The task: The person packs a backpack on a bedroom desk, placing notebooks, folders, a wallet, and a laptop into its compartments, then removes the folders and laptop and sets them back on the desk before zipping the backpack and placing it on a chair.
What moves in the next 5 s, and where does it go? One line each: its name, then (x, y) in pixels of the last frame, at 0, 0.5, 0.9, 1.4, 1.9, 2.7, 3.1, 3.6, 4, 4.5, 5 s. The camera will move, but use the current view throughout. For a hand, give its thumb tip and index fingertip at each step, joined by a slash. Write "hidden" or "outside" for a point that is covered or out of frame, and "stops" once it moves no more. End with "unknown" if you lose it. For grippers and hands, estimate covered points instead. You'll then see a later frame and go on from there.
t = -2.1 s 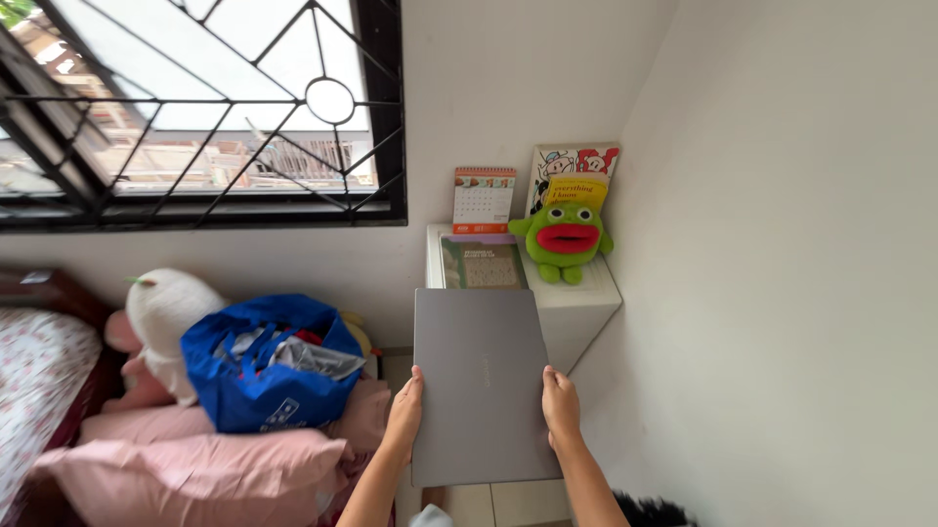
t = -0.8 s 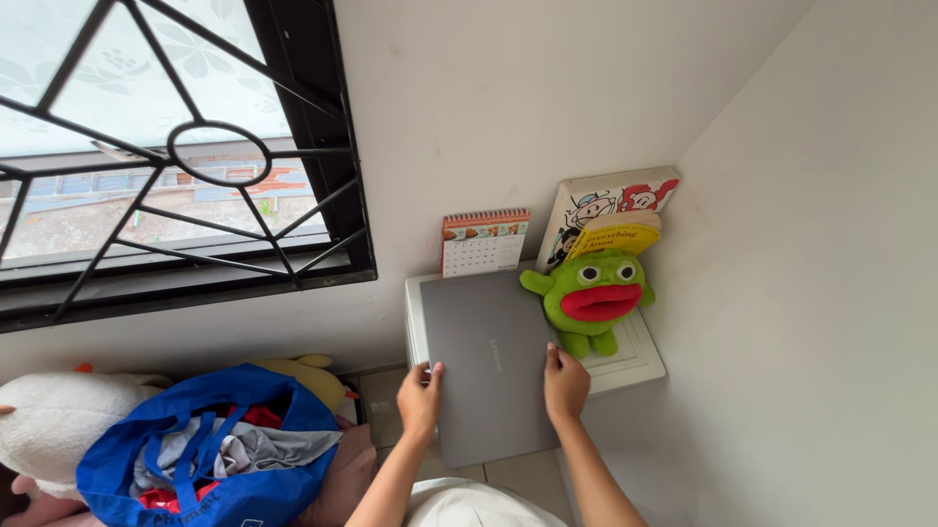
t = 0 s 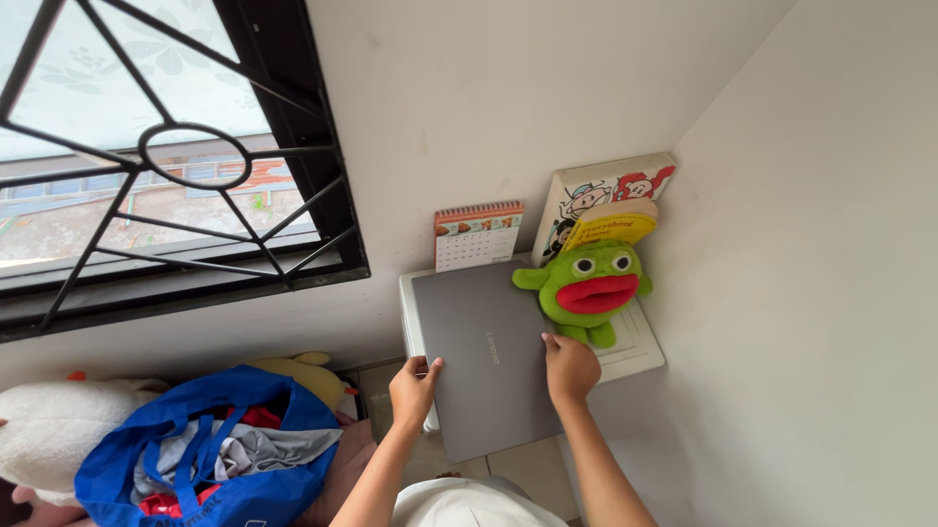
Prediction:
left hand: (440, 359)/(427, 362) (441, 364)/(422, 352) (473, 376)/(457, 340) (610, 452)/(618, 415) outside outside outside unknown
right hand: (547, 335)/(551, 340) (542, 352)/(552, 334) (531, 376)/(551, 356) (630, 475)/(664, 464) outside outside outside unknown

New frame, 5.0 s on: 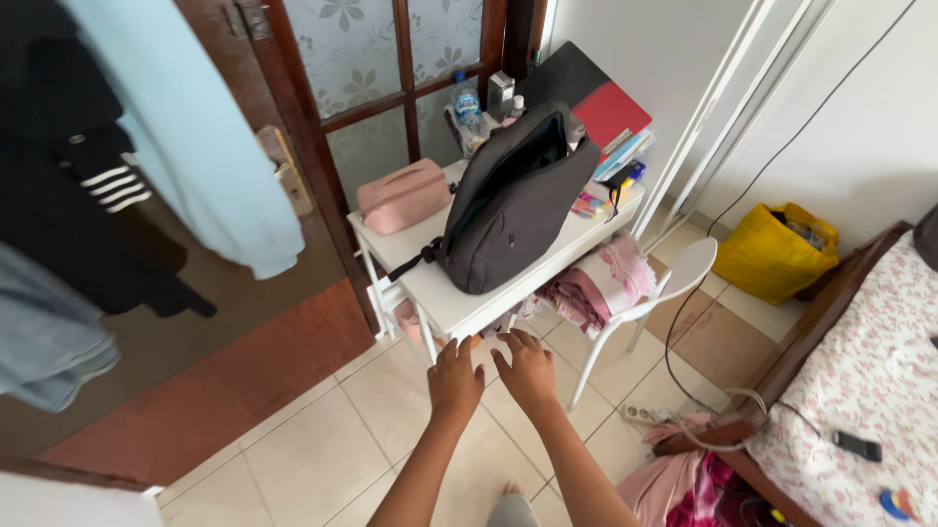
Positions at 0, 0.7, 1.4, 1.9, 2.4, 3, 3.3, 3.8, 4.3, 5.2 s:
dark gray backpack: (513, 202) (506, 189) (486, 191) (560, 89) (709, 71) (735, 114) (701, 146) (679, 187) (662, 203) (668, 208)
left hand: (482, 371)/(466, 339) (488, 252)/(435, 240) (455, 225)/(411, 223) (498, 114)/(469, 116) (636, 59)/(619, 65) (706, 78)/(701, 92) (704, 114)/(700, 132) (693, 167)/(689, 186) (679, 194)/(674, 213) (698, 197)/(682, 216)
right hand: (496, 355)/(502, 338) (577, 201)/(586, 156) (540, 189)/(520, 178) (625, 112)/(615, 110) (768, 129)/(777, 131) (759, 170)/(777, 189) (710, 184)/(733, 202) (673, 231)/(705, 248) (662, 240)/(697, 259) (681, 249)/(726, 269)

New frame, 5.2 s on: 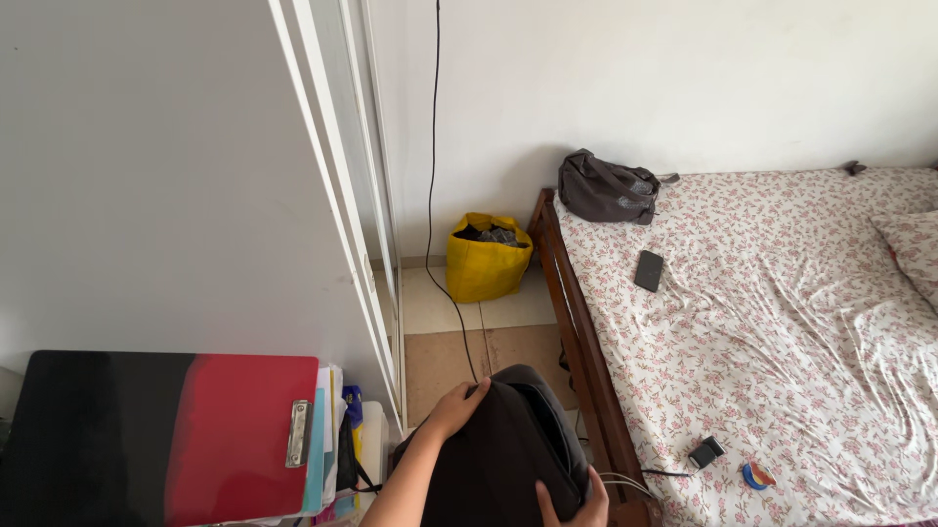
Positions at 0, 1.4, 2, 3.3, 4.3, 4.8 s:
dark gray backpack: (495, 457) (474, 480) stops
left hand: (489, 380)/(477, 386) (480, 380)/(453, 338) (457, 403)/(427, 366) outside outside (359, 521)/(313, 501)
right hand: (537, 470)/(594, 455) (492, 383)/(503, 358) (470, 403)/(477, 374) outside outside (364, 518)/(362, 483)

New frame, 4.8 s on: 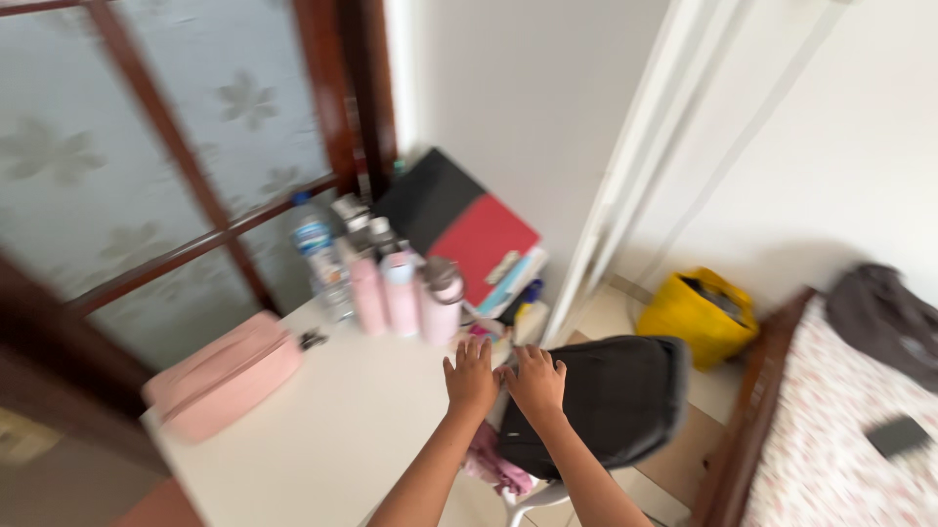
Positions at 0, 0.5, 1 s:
left hand: (501, 369)/(487, 335) (580, 379)/(573, 343) (575, 402)/(569, 362)
right hand: (505, 370)/(518, 351) (597, 381)/(614, 369) (586, 407)/(608, 393)

